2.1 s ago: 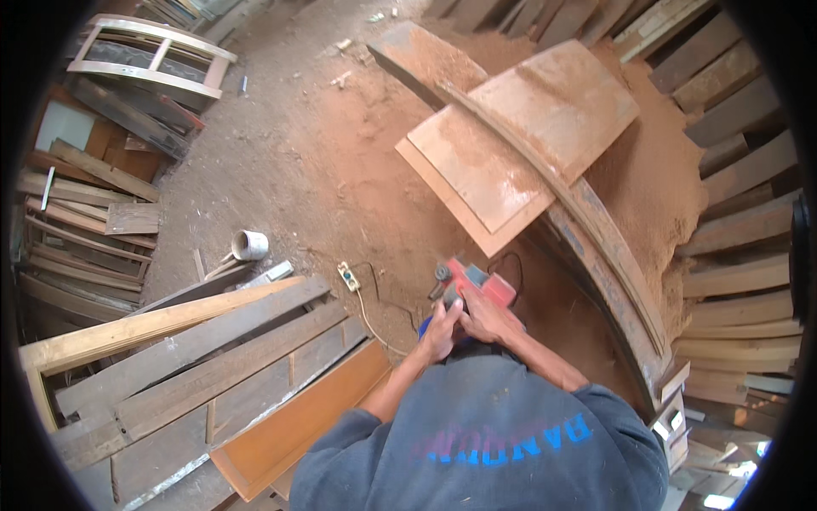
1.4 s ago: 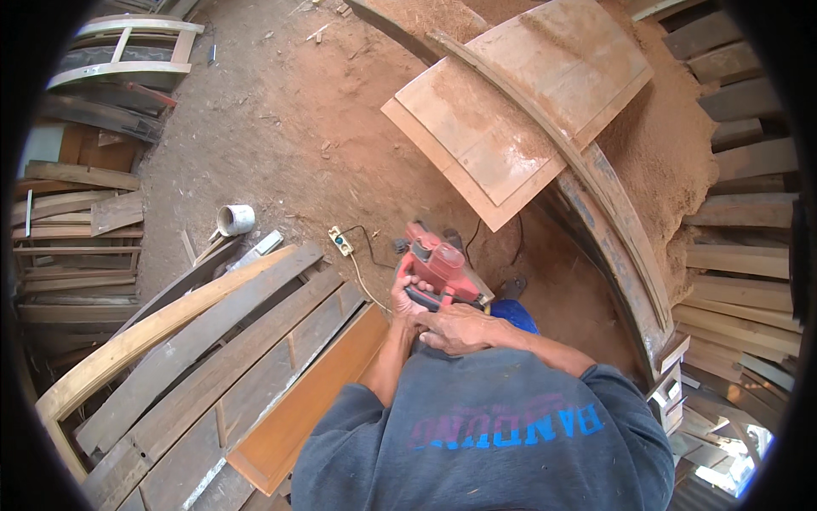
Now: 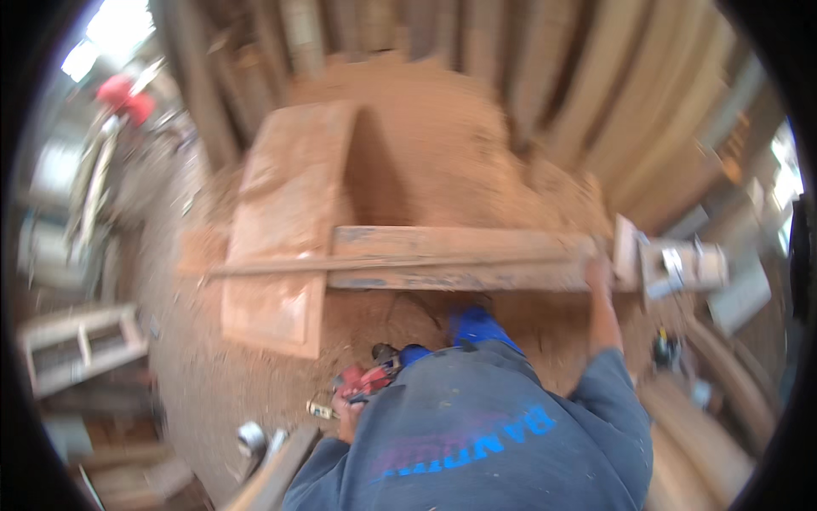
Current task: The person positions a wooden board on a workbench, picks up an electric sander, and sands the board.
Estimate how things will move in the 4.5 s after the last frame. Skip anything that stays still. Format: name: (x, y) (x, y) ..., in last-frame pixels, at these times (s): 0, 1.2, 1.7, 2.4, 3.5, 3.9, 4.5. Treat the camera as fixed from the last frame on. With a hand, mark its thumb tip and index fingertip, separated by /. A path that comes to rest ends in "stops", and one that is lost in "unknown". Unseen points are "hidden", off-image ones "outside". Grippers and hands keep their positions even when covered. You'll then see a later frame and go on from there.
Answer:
red electric planer: (365, 379) (397, 388) (367, 420) (361, 414) (361, 407) (356, 406) (352, 404)
small thin stick: hidden hidden (302, 335) (322, 399) (328, 399) (320, 393) (316, 391)
left hand: (344, 379)/(345, 386) (398, 410)/(397, 411) (356, 432)/(359, 434) (360, 439)/(363, 437) (354, 435)/(362, 438) (349, 434)/(356, 436) (345, 430)/(352, 432)
right hand: (595, 265)/(598, 264) (405, 205)/(402, 203) (293, 317)/(298, 317) (321, 389)/(321, 388) (323, 395)/(328, 395) (318, 384)/(320, 385) (313, 381)/(314, 380)

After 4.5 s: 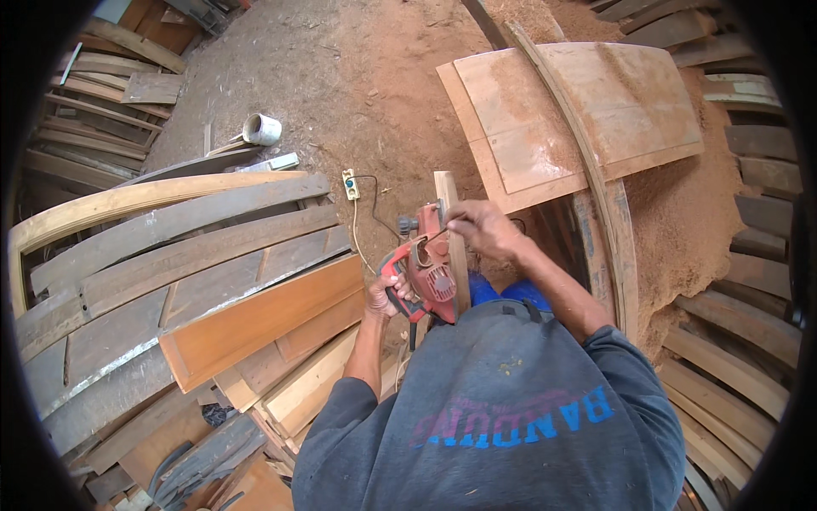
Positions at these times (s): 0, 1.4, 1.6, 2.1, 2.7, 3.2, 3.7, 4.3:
red electric planer: (430, 266) (428, 254) (426, 258) (432, 268) (455, 302) (488, 295) (478, 287) (489, 291)
small thin stick: (439, 233) (553, 238) (589, 283) (588, 394) hidden hidden hidden hidden
left hand: (394, 277)/(395, 284) (391, 255)/(391, 260) (395, 250)/(394, 251) (411, 251)/(410, 253) (432, 272)/(435, 276) (466, 275)/(487, 273) (424, 311)/(450, 300) (409, 325)/(414, 322)
right hand: (452, 225)/(450, 223) (578, 222)/(576, 223) (613, 251)/(614, 253) (608, 392)/(609, 392) (608, 318)/(607, 313) (473, 294)/(482, 274) (470, 280)/(475, 279) (482, 282)/(486, 287)

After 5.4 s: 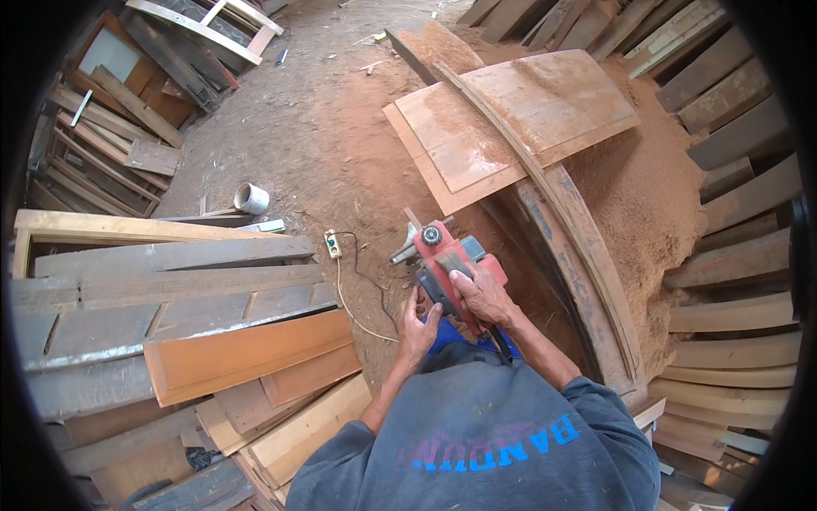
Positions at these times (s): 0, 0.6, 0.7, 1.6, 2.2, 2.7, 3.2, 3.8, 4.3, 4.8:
red electric planer: (453, 268) (451, 222) (445, 213) (441, 208) (416, 161) (381, 108) (428, 182) (396, 126) (375, 177) (465, 280)
left hand: (440, 306)/(418, 289) (444, 249)/(427, 240) (440, 238)/(427, 231) (433, 231)/(429, 226) (408, 180)/(407, 183) (368, 118)/(373, 123) (418, 205)/(417, 200) (377, 137)/(384, 136) (353, 197)/(358, 201) (444, 179)/(442, 149)
right hand: (452, 275)/(458, 287) (450, 234)/(454, 240) (443, 225)/(450, 231) (443, 223)/(447, 227) (407, 169)/(422, 181) (365, 106)/(378, 108) (423, 188)/(429, 194) (383, 125)/(398, 135) (355, 173)/(369, 179) (454, 272)/(470, 272)

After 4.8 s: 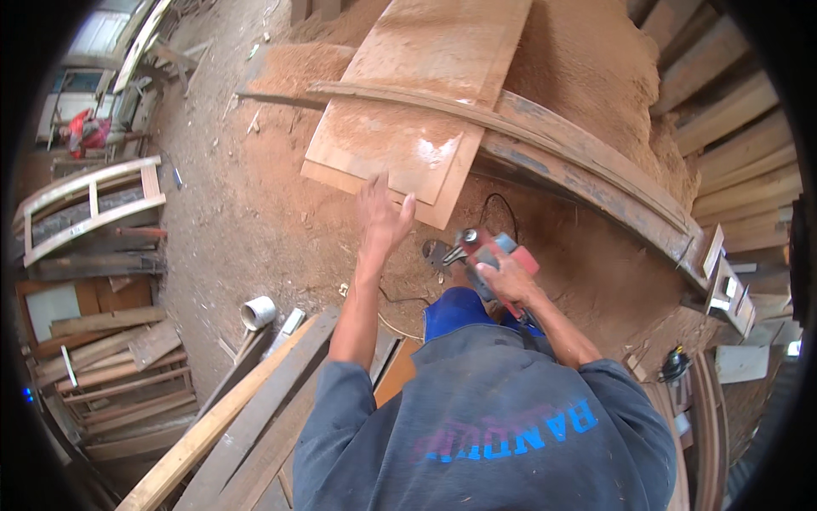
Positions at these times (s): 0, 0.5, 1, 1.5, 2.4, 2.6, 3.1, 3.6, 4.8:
red electric planer: (495, 264) (550, 276) (512, 290) (514, 309) (524, 308) (522, 306) (523, 309) (515, 305) (430, 248)
left hand: (409, 197)/(382, 171) (458, 163)/(431, 119) (425, 142)/(415, 111) (432, 123)/(426, 95) (427, 124)/(427, 113) (425, 124)/(424, 109) (429, 123)/(425, 112) (423, 128)/(410, 98) (428, 209)/(404, 176)
right hand: (482, 267)/(493, 252) (550, 270)/(542, 281) (515, 289)/(507, 296) (517, 303)/(511, 303) (526, 307)/(518, 309) (525, 305)/(516, 309) (526, 307)/(517, 310) (514, 302)/(510, 302) (433, 253)/(436, 251)

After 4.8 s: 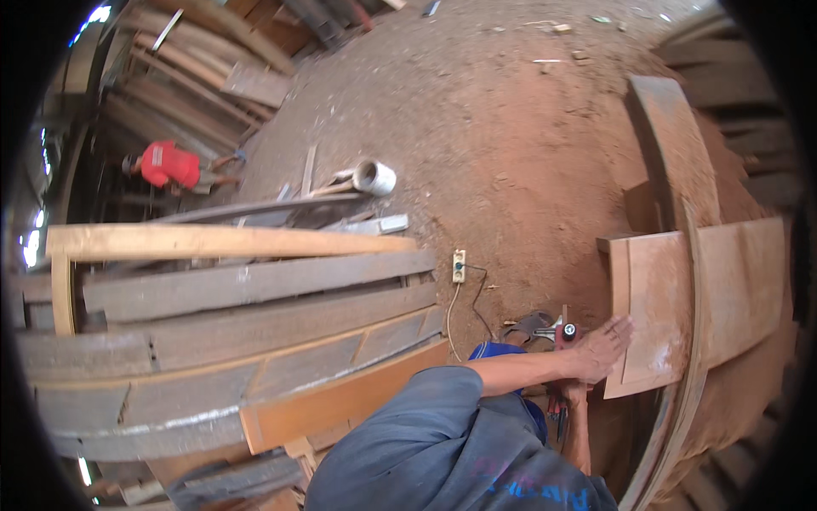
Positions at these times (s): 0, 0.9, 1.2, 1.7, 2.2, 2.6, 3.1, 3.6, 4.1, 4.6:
red electric planer: (564, 358) (559, 371) (586, 387) (609, 346) (609, 245) (608, 346) (601, 392) (610, 316) (607, 244) (567, 327)
left hand: (611, 368)/(632, 334) (502, 356)/(507, 351) (561, 407)/(553, 377) (588, 368)/(579, 346) (592, 252)/(584, 246) (586, 356)/(579, 339) (580, 403)/(577, 386) (589, 331)/(581, 318) (586, 248)/(580, 243) (546, 344)/(540, 339)
right hand: (562, 367)/(562, 362) (563, 373)/(557, 371) (585, 410)/(582, 403) (598, 379)/(598, 372) (608, 251)/(607, 255) (603, 375)/(605, 366) (592, 427)/(597, 415) (603, 344)/(604, 340) (603, 251)/(604, 252) (558, 354)/(561, 352)

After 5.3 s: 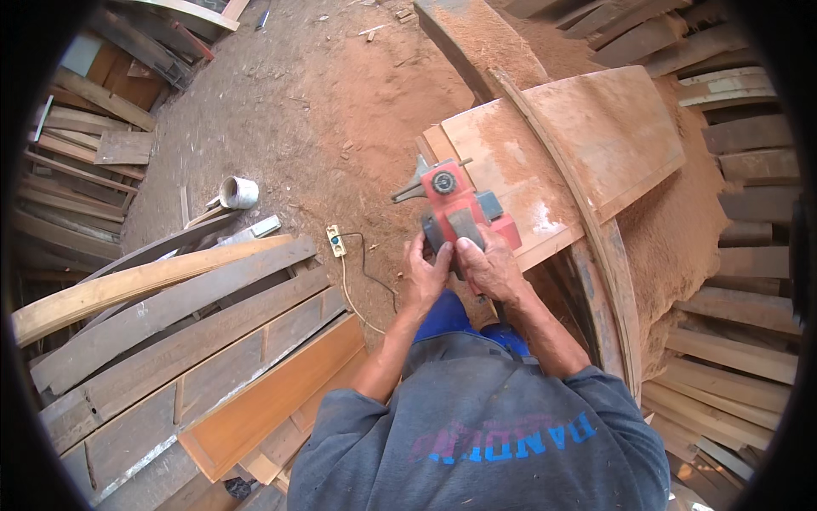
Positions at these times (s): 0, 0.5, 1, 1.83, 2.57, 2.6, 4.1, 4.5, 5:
red electric planer: (461, 215) (501, 282) (471, 217) (402, 123) (418, 215) (420, 217) (535, 360) (518, 347) (511, 317)
left hand: (449, 246)/(432, 232) (491, 316)/(470, 292) (459, 244)/(438, 235) (385, 148)/(378, 148) (395, 159)/(374, 143) (406, 148)/(384, 129) (455, 177)/(439, 181) (456, 185)/(453, 187) (455, 222)/(457, 220)
right hand: (458, 242)/(463, 248) (508, 313)/(504, 310) (472, 241)/(478, 245) (382, 135)/(396, 143) (391, 227)/(411, 233) (392, 228)/(412, 235) (547, 340)/(541, 349) (520, 330)/(525, 335) (489, 323)/(502, 298)

